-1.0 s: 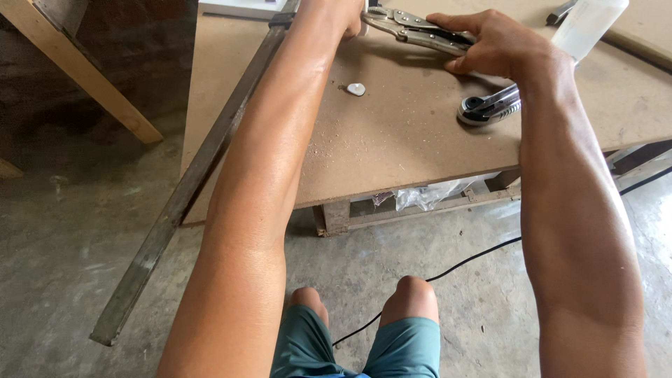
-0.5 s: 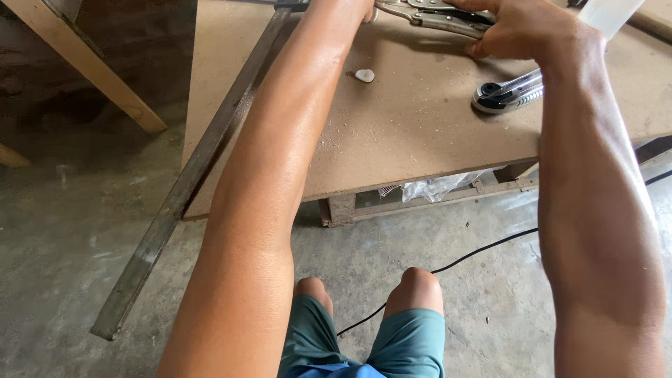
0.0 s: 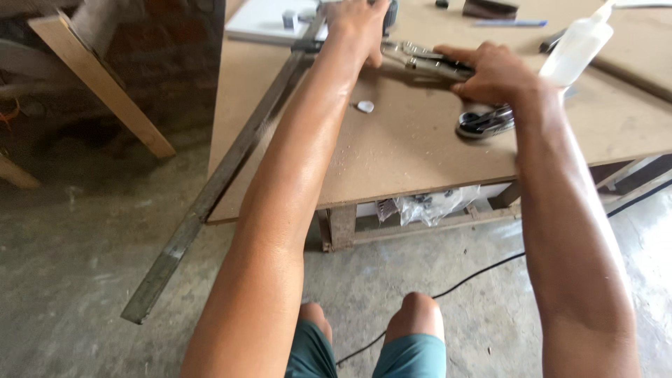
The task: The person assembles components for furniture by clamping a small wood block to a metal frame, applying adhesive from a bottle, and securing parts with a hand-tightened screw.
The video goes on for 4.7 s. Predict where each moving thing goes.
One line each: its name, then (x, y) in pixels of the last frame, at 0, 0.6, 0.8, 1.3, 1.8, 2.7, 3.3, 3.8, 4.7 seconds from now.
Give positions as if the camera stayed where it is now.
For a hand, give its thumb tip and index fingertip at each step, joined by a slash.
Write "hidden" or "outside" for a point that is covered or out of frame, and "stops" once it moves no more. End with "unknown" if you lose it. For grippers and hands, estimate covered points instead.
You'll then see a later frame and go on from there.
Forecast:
long metal bar clamp: (239, 152) (195, 205) (239, 144) (245, 147) (226, 185) (229, 189) (261, 124) (245, 125) (236, 134)
left hand: (381, 69)/outside (357, 51)/(330, 74) (352, 75)/(347, 83) (349, 23)/(336, 44) (287, 53)/(290, 51) (293, 54)/(291, 48) (344, 59)/(341, 72) (341, 74)/(341, 70) (334, 71)/(335, 83)
right hand: (455, 87)/(434, 47) (459, 80)/(441, 33) (456, 80)/(441, 38) (454, 82)/(440, 44) (358, 55)/(333, 31) (306, 85)/(321, 92) (636, 17)/outside (602, 93)/(635, 41) (594, 87)/(613, 47)

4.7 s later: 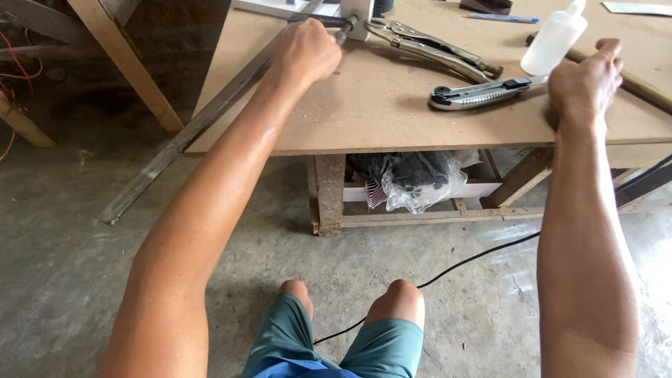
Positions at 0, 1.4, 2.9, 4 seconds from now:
left hand: (324, 47)/(324, 60) (320, 56)/(330, 64) (327, 56)/(328, 74) (346, 29)/(324, 47)

